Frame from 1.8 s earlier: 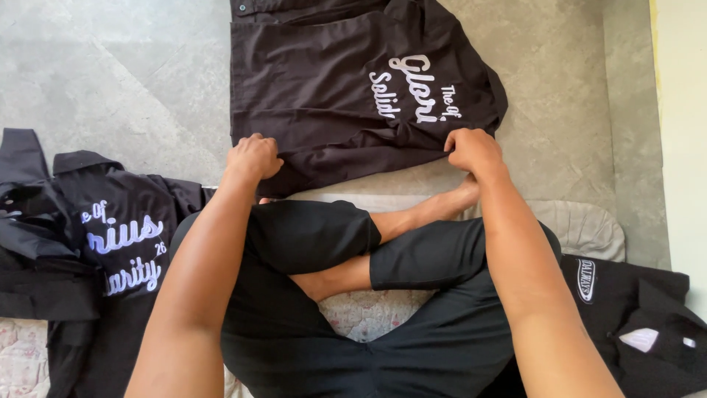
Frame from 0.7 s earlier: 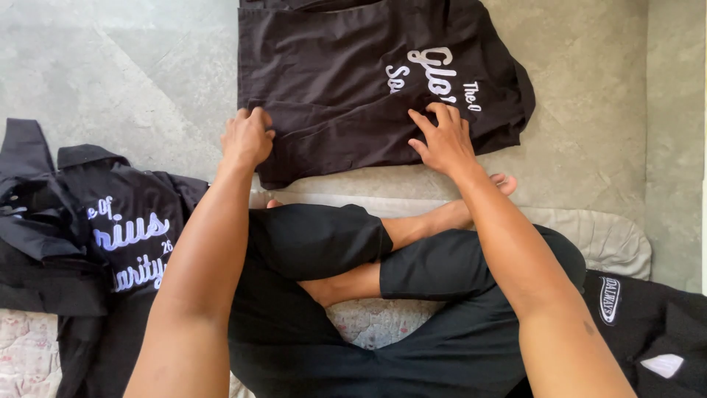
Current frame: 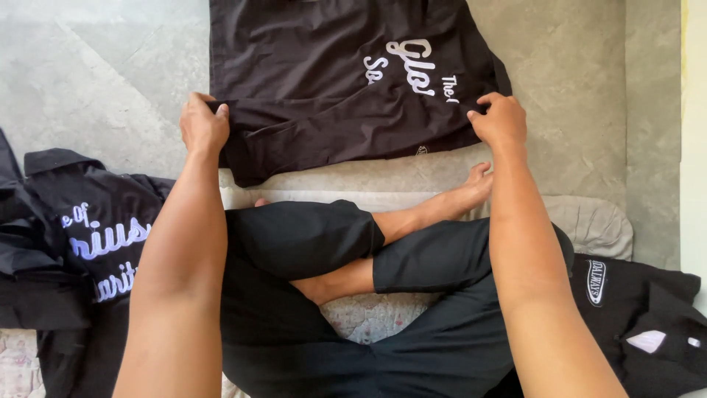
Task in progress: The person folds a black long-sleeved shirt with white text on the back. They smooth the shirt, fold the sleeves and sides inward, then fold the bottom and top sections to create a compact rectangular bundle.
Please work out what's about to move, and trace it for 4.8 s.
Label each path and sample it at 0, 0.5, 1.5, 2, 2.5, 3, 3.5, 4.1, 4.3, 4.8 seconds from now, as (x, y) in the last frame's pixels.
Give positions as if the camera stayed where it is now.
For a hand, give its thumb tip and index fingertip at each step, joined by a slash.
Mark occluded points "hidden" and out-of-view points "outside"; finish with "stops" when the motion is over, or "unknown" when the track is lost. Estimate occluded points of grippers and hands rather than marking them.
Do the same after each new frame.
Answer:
black long-sleeved shirt with white text: (356, 80) (356, 80) (350, 81) (352, 75) (356, 74) (350, 78) (351, 79) (370, 74) (377, 81) (382, 120)
left hand: (224, 108)/(211, 104) (268, 120)/(261, 116) (253, 130)/(242, 113) (230, 126)/(212, 118) (248, 130)/(215, 123) (221, 122)/(203, 121) (270, 159)/(254, 148) (285, 161)/(270, 147) (291, 172)/(269, 144) (296, 185)/(269, 166)
right hand: (474, 117)/(480, 104) (479, 114)/(488, 103) (484, 124)/(489, 111) (400, 108)/(394, 83) (401, 94)/(410, 68) (436, 150)/(448, 130) (446, 142)/(452, 133) (428, 129)/(458, 107) (432, 141)/(470, 117) (447, 180)/(474, 156)

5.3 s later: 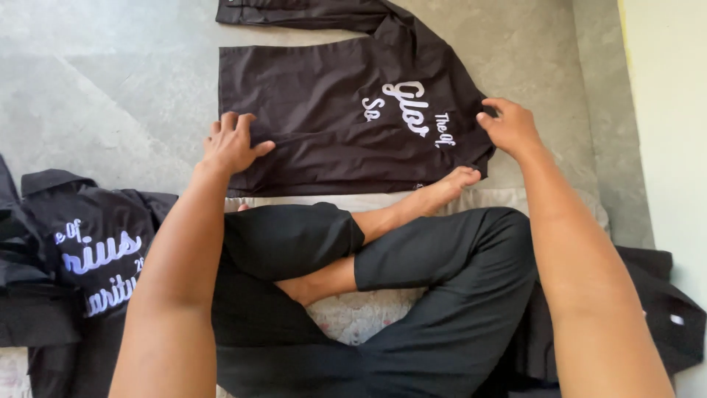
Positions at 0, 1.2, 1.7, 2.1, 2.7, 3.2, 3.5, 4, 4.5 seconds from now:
black long-sleeved shirt with white text: (356, 113) (356, 102) (356, 102) (356, 94) (356, 128) stops
left hand: (273, 141)/(252, 118) (224, 39)/(222, 34) (214, 38)/(218, 36) (199, 34)/(202, 35) (215, 108)/(217, 114) (215, 122)/(192, 102) (227, 119)/(206, 108) (231, 121)/(236, 105) (237, 124)/(240, 109)
right hand: (481, 117)/(486, 102) (468, 53)/(467, 51) (465, 38)/(462, 36) (477, 31)/(472, 26) (463, 106)/(465, 104) (457, 106)/(453, 94) (427, 95)/(433, 85) (418, 106)/(415, 107) (381, 127)/(357, 122)

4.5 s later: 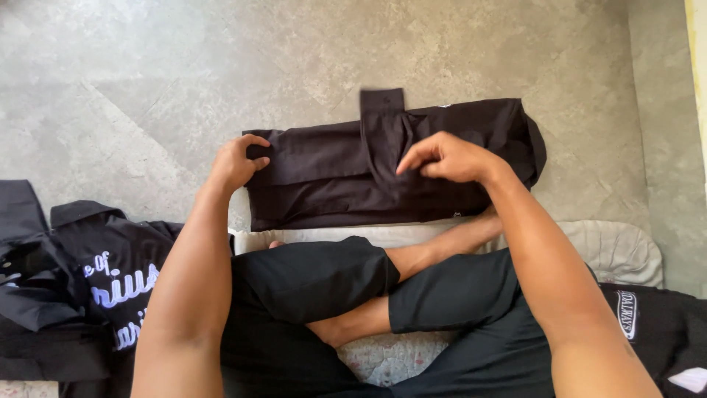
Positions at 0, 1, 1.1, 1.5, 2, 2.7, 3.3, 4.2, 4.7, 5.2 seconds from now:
left hand: (265, 160)/(268, 144) (251, 147)/(247, 124) (251, 142)/(253, 130) (244, 149)/(244, 136) (251, 155)/(229, 127) (258, 175)/(231, 139) (322, 174)/(312, 134) (315, 173)/(296, 135) (315, 166)/(280, 127) (311, 172)/(295, 126)
right hand: (422, 170)/(396, 164) (462, 132)/(471, 118) (483, 126)/(505, 107) (518, 141)/(514, 127) (504, 133)/(523, 124) (500, 160)/(529, 140) (413, 155)/(416, 124) (421, 151)/(430, 119) (451, 136)/(481, 108) (463, 141)/(473, 116)

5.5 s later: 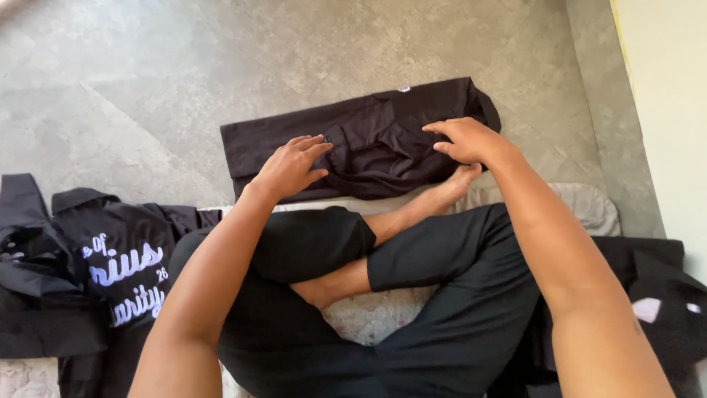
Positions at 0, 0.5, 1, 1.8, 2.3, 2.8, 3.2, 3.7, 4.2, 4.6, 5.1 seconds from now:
black long-sleeved shirt with white text: (362, 144) (364, 143) (363, 143) (361, 144) (359, 145) (361, 146) (360, 147) (356, 143) (382, 136) (410, 124) (422, 119)
left hand: (324, 175)/(327, 147) (323, 180)/(324, 165) (332, 152)/(338, 130) (250, 127)/(246, 120) (227, 144)/(218, 140) (231, 145)/(203, 135) (284, 141)/(250, 124) (283, 138)/(243, 123) (300, 131)/(272, 112) (286, 128)/(264, 112) (303, 142)/(268, 137)
right hand: (437, 148)/(427, 130) (436, 159)/(432, 155) (437, 161)/(434, 159) (430, 135)/(426, 116) (422, 119)/(424, 95) (396, 128)/(396, 101) (403, 127)/(402, 102) (402, 115)/(410, 87) (437, 122)/(434, 95) (389, 130)/(396, 97) (384, 132)/(390, 114)

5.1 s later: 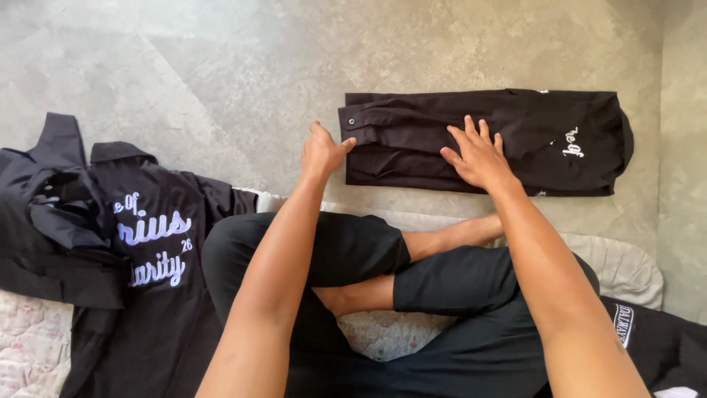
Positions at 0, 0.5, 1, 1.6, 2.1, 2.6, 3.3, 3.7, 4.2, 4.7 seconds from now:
left hand: (353, 140)/(317, 126) (359, 140)/(342, 140) (363, 136)/(339, 125) (370, 142)/(352, 126) (354, 148)/(343, 124) (360, 150)/(350, 126) (369, 127)/(369, 134) (376, 134)/(377, 136) (381, 154)/(382, 140) (387, 159)/(381, 154)
right hand: (441, 149)/(449, 129) (385, 143)/(388, 128) (368, 157)/(375, 136) (358, 172)/(363, 148) (386, 155)/(385, 142) (374, 154)/(371, 140) (403, 145)/(405, 144) (402, 152)/(421, 125) (401, 155)/(416, 128) (401, 156)/(394, 141)

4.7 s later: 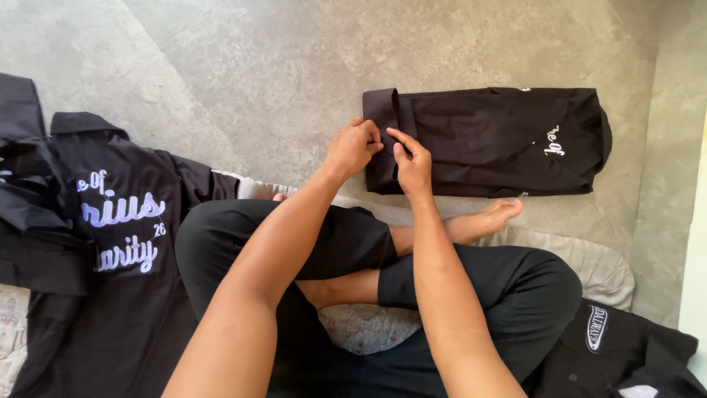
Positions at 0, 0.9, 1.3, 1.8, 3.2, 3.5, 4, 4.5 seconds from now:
black long-sleeved shirt with white text: (486, 142) (486, 139) (477, 137) (477, 141) (447, 155) (457, 158) (471, 150) (450, 151)
left hand: (381, 147)/(375, 142) (390, 144)/(392, 116) (391, 139)/(402, 107) (393, 134)/(385, 92) (344, 151)/(329, 139) (367, 151)/(346, 135) (389, 143)/(378, 134) (358, 119)/(339, 128)
right hand: (396, 145)/(389, 129) (382, 158)/(387, 132) (373, 159)/(398, 131) (377, 160)/(399, 132) (382, 171)/(387, 146) (381, 168)/(381, 146) (405, 145)/(412, 136) (391, 147)/(399, 136)

